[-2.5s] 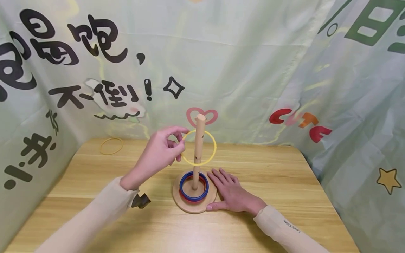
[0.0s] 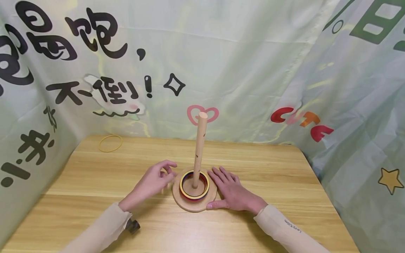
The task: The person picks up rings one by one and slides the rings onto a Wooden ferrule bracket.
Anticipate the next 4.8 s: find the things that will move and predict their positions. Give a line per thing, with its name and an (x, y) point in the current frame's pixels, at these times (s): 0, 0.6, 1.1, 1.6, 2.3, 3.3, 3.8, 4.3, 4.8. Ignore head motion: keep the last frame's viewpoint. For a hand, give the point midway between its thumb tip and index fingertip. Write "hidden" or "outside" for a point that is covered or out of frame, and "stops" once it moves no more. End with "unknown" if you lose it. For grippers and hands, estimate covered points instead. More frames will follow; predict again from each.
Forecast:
yellow plastic ring: (111, 143) (111, 143) (111, 143) (112, 147) (127, 157) (163, 144) (195, 120) (202, 140) (196, 162)
left hand: (178, 171) (134, 157) (114, 149) (117, 154) (129, 160) (156, 134) (184, 112) (192, 130) (188, 154)

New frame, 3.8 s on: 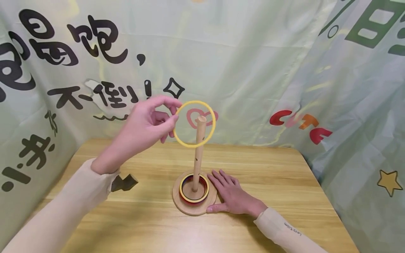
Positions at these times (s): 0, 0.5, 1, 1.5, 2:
yellow plastic ring: (194, 124) (200, 143) (195, 165) (194, 183) (194, 186)
left hand: (183, 115) (191, 134) (187, 157) (187, 175) (189, 180)

